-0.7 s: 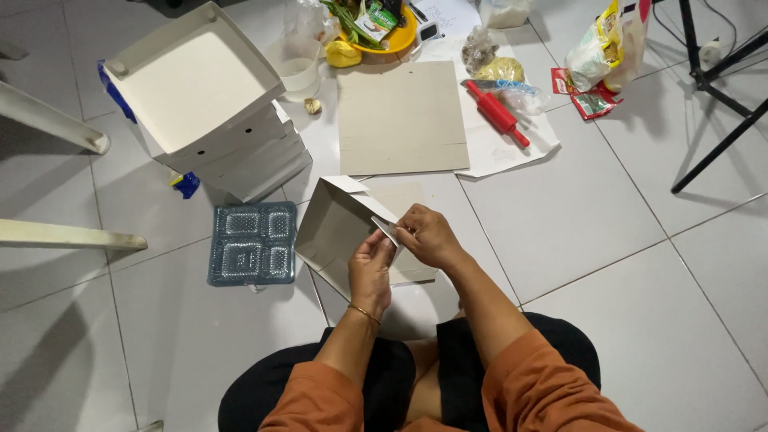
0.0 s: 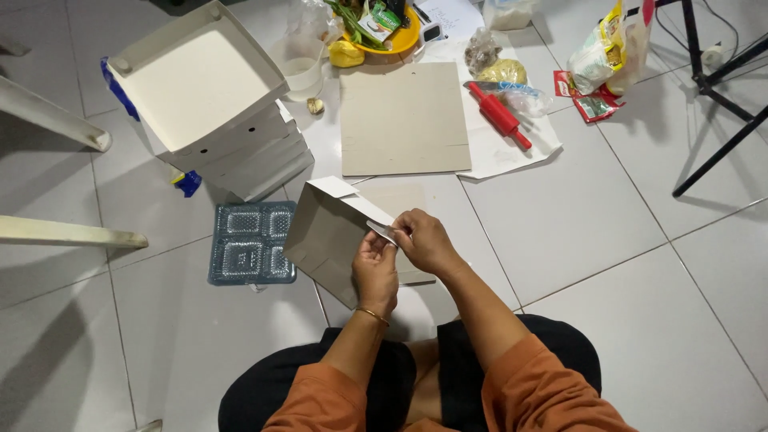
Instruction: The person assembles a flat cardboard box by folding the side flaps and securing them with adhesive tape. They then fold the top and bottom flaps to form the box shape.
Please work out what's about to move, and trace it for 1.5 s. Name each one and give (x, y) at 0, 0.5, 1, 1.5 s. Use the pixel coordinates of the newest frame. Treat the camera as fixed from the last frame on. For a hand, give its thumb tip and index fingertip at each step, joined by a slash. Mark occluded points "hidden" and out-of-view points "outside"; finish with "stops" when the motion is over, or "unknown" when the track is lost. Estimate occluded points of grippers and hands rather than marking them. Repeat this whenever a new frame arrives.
white and gray cardboard box: (336, 236) (337, 234) (333, 221) (338, 216)
left hand: (393, 248)/(380, 228) (390, 249)/(382, 232) (382, 241)/(366, 232) (376, 242)/(376, 235)
right hand: (398, 236)/(397, 235) (393, 238)/(397, 239) (392, 237)/(391, 237) (381, 234)/(384, 233)

